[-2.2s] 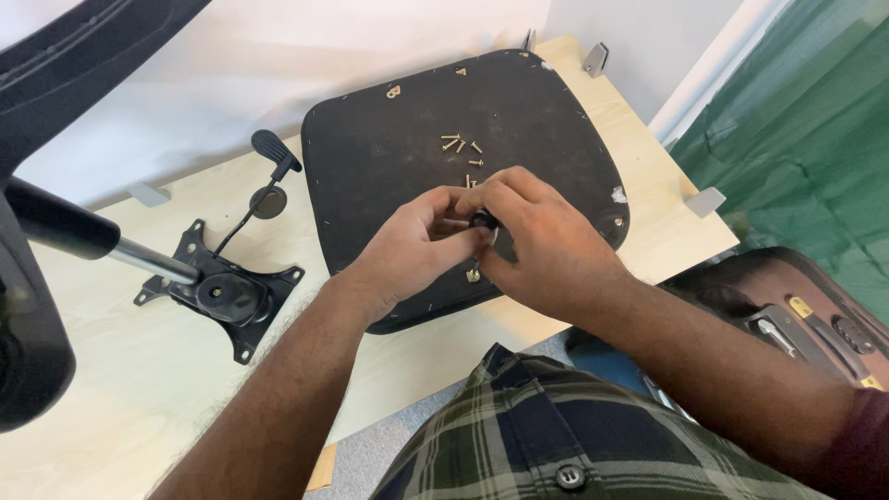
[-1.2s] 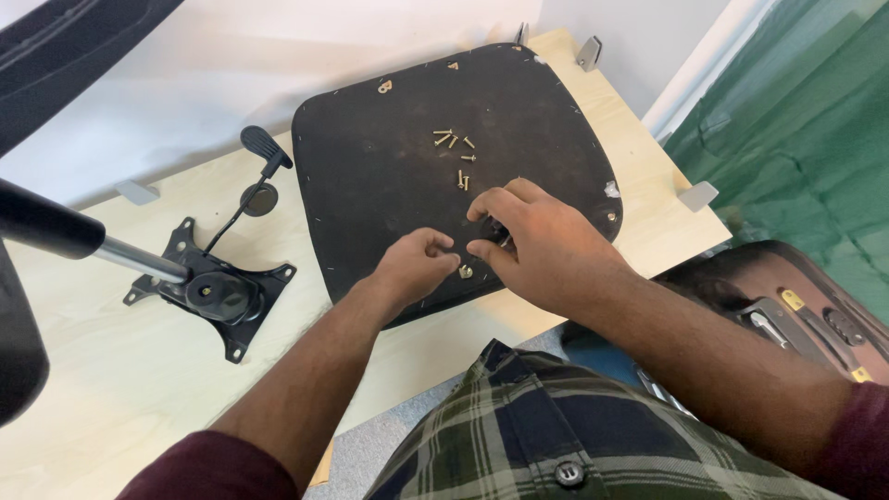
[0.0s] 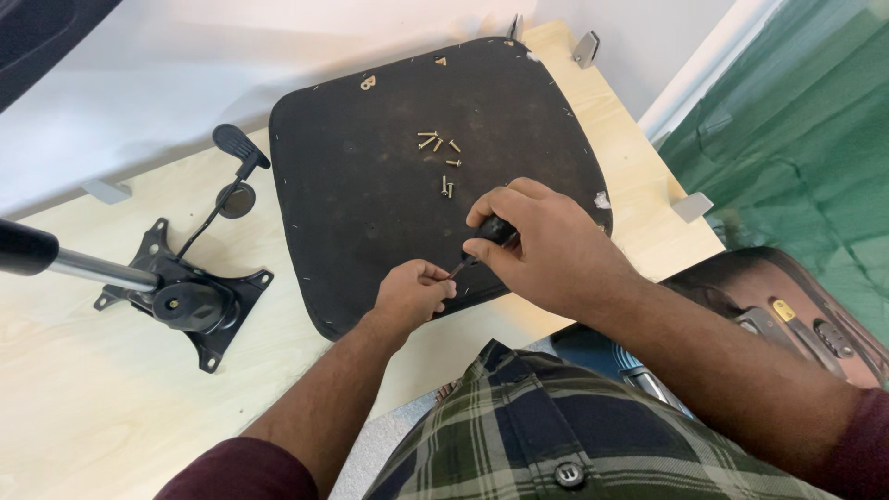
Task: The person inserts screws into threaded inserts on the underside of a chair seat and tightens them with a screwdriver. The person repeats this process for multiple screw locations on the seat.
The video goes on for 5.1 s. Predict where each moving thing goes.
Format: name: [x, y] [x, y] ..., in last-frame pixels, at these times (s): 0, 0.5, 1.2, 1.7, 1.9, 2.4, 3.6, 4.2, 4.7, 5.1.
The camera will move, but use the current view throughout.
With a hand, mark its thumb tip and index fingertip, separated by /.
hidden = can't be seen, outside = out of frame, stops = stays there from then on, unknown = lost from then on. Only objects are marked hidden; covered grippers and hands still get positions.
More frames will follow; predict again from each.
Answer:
black-handled screwdriver: [483, 240] [489, 246] [483, 248] [480, 251] [479, 254] [472, 242] [459, 249] [466, 251] [457, 248] [456, 251]
left hand: [453, 291]/[448, 283] [445, 286]/[448, 281] [451, 289]/[451, 284] [445, 290]/[449, 284] [446, 291]/[448, 285] [445, 204]/[453, 193] [471, 218]/[442, 207] [479, 218]/[463, 183] [473, 216]/[442, 203] [473, 210]/[452, 189]
right hand: [473, 250]/[483, 227] [476, 255]/[487, 234] [467, 259]/[478, 236] [473, 263]/[471, 240] [462, 274]/[465, 238] [463, 260]/[456, 215] [455, 250]/[457, 208] [472, 254]/[460, 205] [463, 247]/[455, 215] [462, 258]/[452, 217]

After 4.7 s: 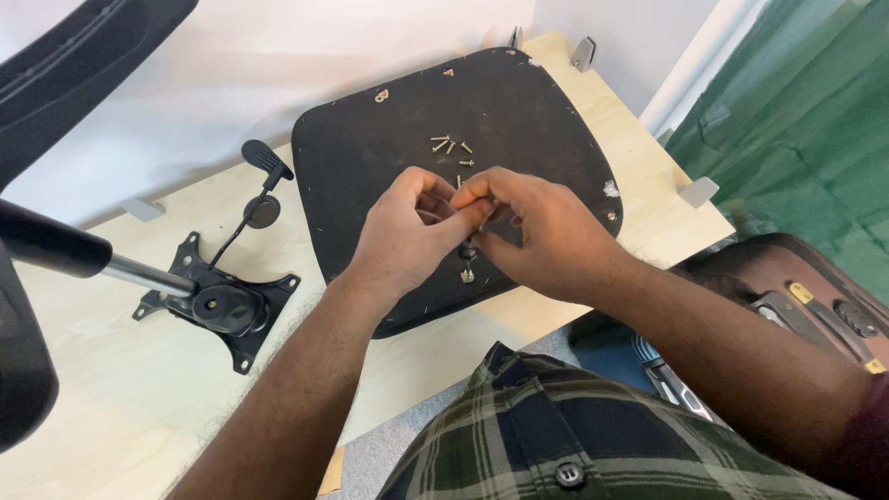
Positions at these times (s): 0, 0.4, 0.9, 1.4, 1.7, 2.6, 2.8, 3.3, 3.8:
left hand: [483, 212]/[453, 202] [483, 205]/[462, 189] [486, 208]/[476, 192] [487, 210]/[474, 206] [486, 220]/[469, 213] [486, 221]/[471, 205] [500, 222]/[467, 216] [484, 218]/[481, 204] [451, 239]/[460, 226]
right hand: [475, 241]/[466, 211] [474, 253]/[464, 214] [466, 250]/[457, 209] [478, 244]/[461, 213] [476, 241]/[469, 204] [475, 248]/[469, 213] [479, 241]/[466, 209] [489, 236]/[456, 204] [479, 239]/[492, 219]

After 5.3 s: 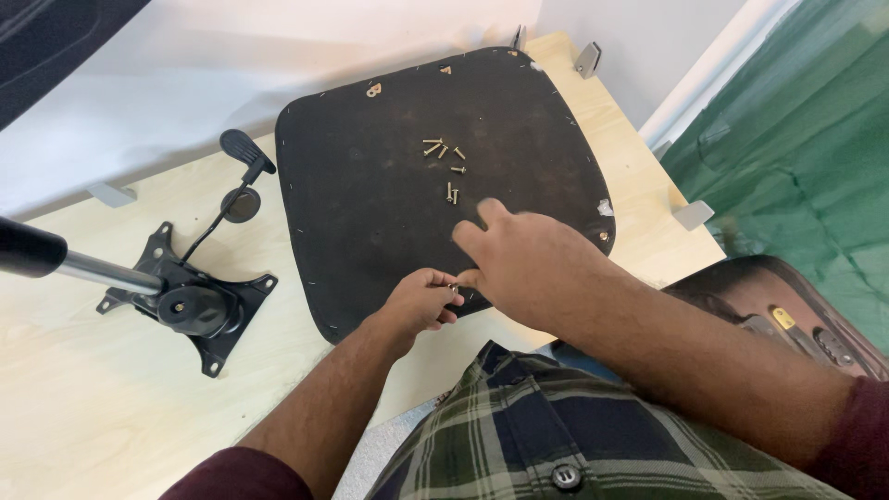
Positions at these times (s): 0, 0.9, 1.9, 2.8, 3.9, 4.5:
black-handled screwdriver: hidden [478, 269] [462, 255] [465, 264] hidden hidden
left hand: [451, 293]/[456, 286] [438, 286]/[442, 279] [462, 230]/[454, 211] [480, 230]/[429, 255] [442, 315]/[442, 331] [412, 291]/[402, 301]
right hand: [467, 283]/[482, 247] [474, 255]/[491, 247] [438, 265]/[442, 236] [445, 262]/[449, 221] [476, 311]/[491, 308] [482, 307]/[494, 305]

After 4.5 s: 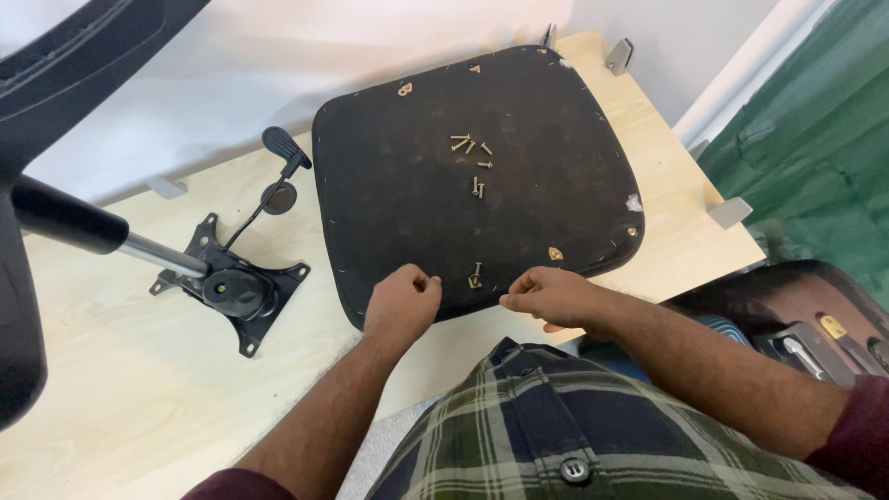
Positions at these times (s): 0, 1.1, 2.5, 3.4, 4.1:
left hand: [434, 282]/[425, 292] [418, 301]/[411, 282] [385, 323]/[383, 303] [399, 303]/[397, 305] [414, 305]/[402, 293]
right hand: [503, 299]/[515, 298] [529, 322]/[533, 291] [543, 317]/[540, 297] [571, 292]/[571, 293] [568, 294]/[570, 296]

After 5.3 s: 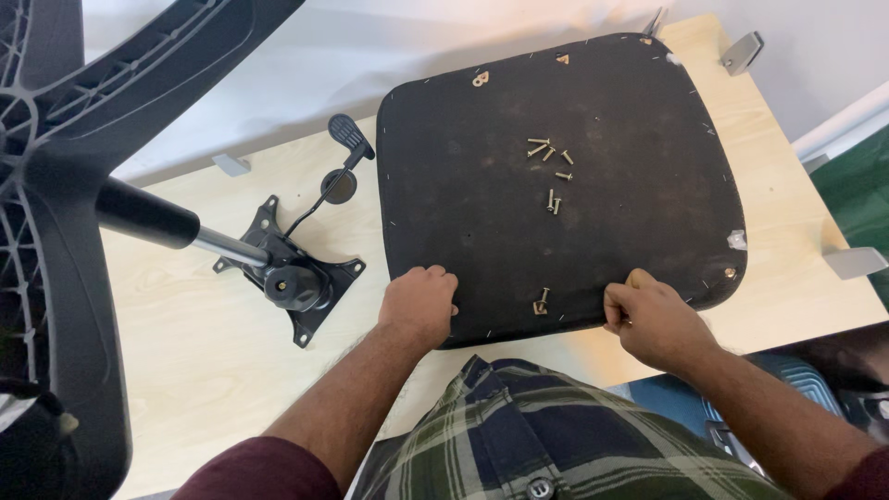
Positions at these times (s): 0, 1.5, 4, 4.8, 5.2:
right hand: [616, 324]/[622, 327] [614, 322]/[622, 324] [606, 309]/[624, 302] [614, 313]/[634, 306] [539, 318]/[542, 293]

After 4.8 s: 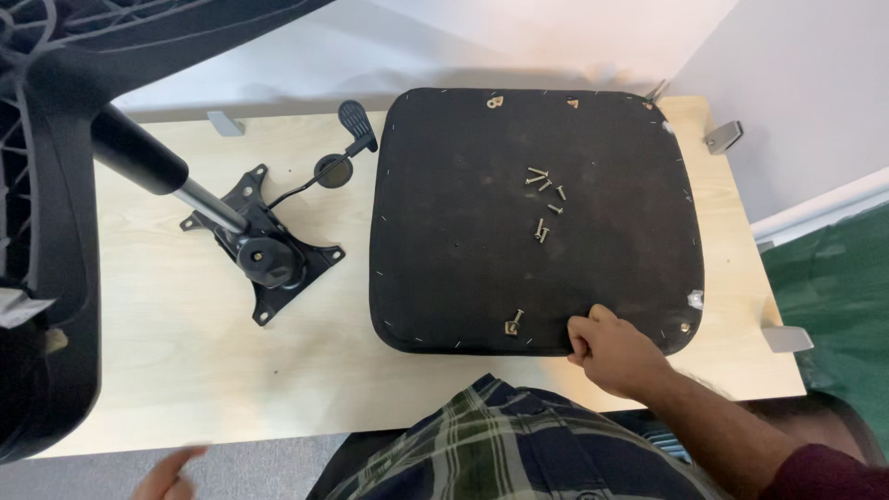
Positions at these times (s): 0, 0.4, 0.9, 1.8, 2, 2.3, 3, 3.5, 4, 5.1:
black-handled screwdriver: hidden [458, 286] [567, 280] [654, 263] [656, 258] [656, 254] [660, 264] [644, 274] [657, 256] [677, 279]
left hand: [197, 464]/[212, 436] [474, 271]/[474, 231] [486, 299]/[483, 289] [524, 338]/[520, 333] [520, 323]/[519, 325] [513, 242]/[511, 240] [506, 277]/[482, 236] [496, 359]/[480, 282] [500, 338]/[478, 266] [558, 335]/[583, 310]
right hand: [571, 358]/[591, 355] [504, 348]/[510, 325] [552, 319]/[544, 331] [637, 303]/[625, 316] [641, 297]/[629, 312] [643, 295]/[630, 304] [683, 302]/[672, 314] [667, 304]/[655, 320] [674, 285]/[658, 299] [629, 305]/[617, 300]

